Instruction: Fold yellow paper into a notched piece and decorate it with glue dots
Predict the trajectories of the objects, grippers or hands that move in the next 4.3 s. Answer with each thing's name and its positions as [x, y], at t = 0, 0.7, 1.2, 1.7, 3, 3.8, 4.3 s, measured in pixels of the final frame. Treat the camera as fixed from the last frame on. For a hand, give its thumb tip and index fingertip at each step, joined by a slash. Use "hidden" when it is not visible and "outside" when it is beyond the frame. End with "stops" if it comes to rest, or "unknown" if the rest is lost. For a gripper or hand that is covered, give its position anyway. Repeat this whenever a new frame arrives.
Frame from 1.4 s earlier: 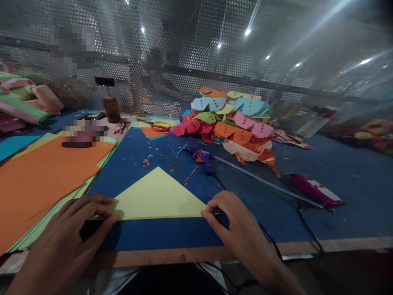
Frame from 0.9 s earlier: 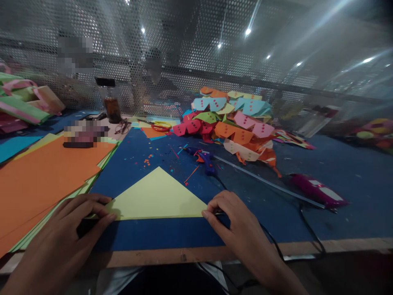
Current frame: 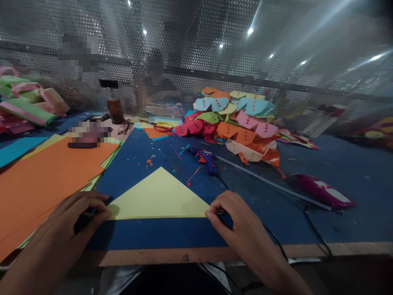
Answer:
left hand: [108, 209]/[102, 211] [100, 207]/[108, 206] [149, 211]/[148, 214] [150, 205]/[151, 212] [156, 206]/[154, 210] [145, 206]/[144, 203] [127, 203]/[129, 199]
right hand: [212, 210]/[212, 216] [224, 211]/[213, 212] [221, 209]/[211, 211] [178, 212]/[180, 210] [181, 208]/[182, 209] [207, 211]/[204, 212] [217, 211]/[211, 211]

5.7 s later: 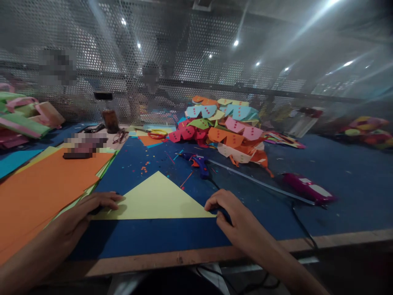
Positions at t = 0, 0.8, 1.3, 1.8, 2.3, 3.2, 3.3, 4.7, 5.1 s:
left hand: [97, 213]/[116, 204] [132, 221]/[139, 218] [133, 218]/[141, 219] [137, 219]/[144, 216] [136, 219]/[140, 221] [140, 214]/[132, 222] [139, 213]/[130, 221] unknown
right hand: [224, 213]/[207, 210] [185, 218]/[183, 218] [180, 216]/[181, 215] [178, 212]/[180, 213] [174, 218]/[175, 216] [175, 216]/[179, 215] [175, 216]/[180, 215] [188, 211]/[192, 213] [193, 210]/[197, 214]

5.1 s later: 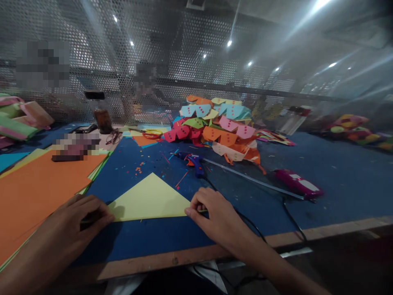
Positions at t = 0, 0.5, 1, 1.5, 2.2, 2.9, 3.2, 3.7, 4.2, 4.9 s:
left hand: [112, 211]/[107, 219] [107, 212]/[100, 218] [104, 210]/[98, 212] [101, 212]/[99, 212] [89, 211]/[95, 215] [141, 213]/[138, 218] [142, 212]/[136, 219] stops
right hand: [189, 209]/[193, 212] [192, 209]/[196, 212] [196, 208]/[198, 210] [204, 206]/[198, 208] [207, 204]/[198, 208] [208, 206]/[198, 209] [207, 205]/[198, 209] [192, 207]/[188, 209] [154, 217]/[158, 216] [162, 211]/[166, 214]

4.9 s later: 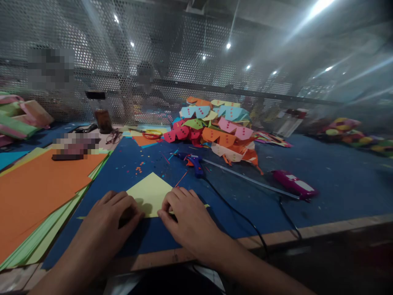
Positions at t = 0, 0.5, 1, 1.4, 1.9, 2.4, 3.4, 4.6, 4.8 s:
yellow paper triangle: [152, 197] [152, 198] [152, 199] [153, 198] [153, 199] [153, 199] [151, 199] [154, 189] [154, 185]
left hand: [142, 212]/[135, 218] [131, 211]/[129, 214] [121, 210]/[119, 211] [117, 210]/[118, 212] [105, 209]/[114, 209] [101, 208]/[112, 209] [99, 211]/[110, 207] [142, 197]/[140, 207] [141, 191]/[139, 201]
right hand: [162, 210]/[165, 213] [176, 208]/[176, 207] [191, 207]/[185, 206] [196, 207]/[188, 206] [204, 209]/[188, 206] [210, 213]/[189, 206] [192, 210]/[184, 208] [178, 196]/[181, 198] [176, 195]/[178, 193]

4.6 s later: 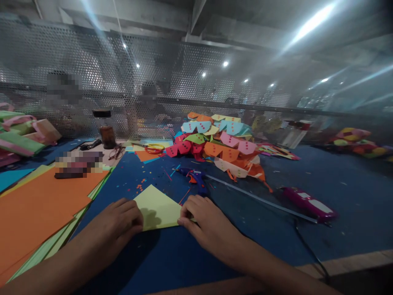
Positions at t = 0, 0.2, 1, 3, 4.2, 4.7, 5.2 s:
left hand: [141, 221]/[138, 232] [140, 214]/[138, 225] [141, 218]/[139, 222] [119, 217]/[112, 220] unknown
right hand: [179, 219]/[182, 221] [177, 218]/[179, 215] [170, 218]/[170, 219] [173, 218]/[176, 218] [185, 215]/[184, 217] [187, 214]/[186, 216] [189, 213]/[185, 216]

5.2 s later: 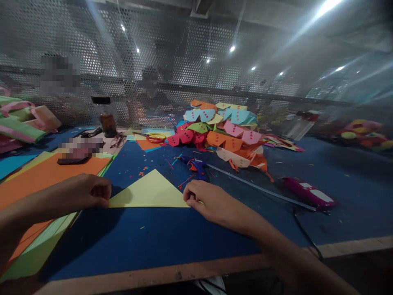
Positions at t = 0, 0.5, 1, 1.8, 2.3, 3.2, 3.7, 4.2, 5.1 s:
left hand: [109, 201]/[102, 204] [107, 201]/[99, 204] [106, 202]/[100, 204] [113, 202]/[116, 206] [124, 208]/[135, 209] [124, 211]/[144, 209] [126, 210]/[147, 207] [131, 210]/[149, 209] [133, 210]/[141, 209]
right hand: [191, 199]/[187, 202] [193, 199]/[187, 202] [194, 201]/[179, 202] [178, 211]/[177, 210] [174, 208]/[173, 207] [169, 210]/[171, 211] [165, 211]/[165, 209] [163, 211]/[159, 207] [167, 209]/[167, 206]

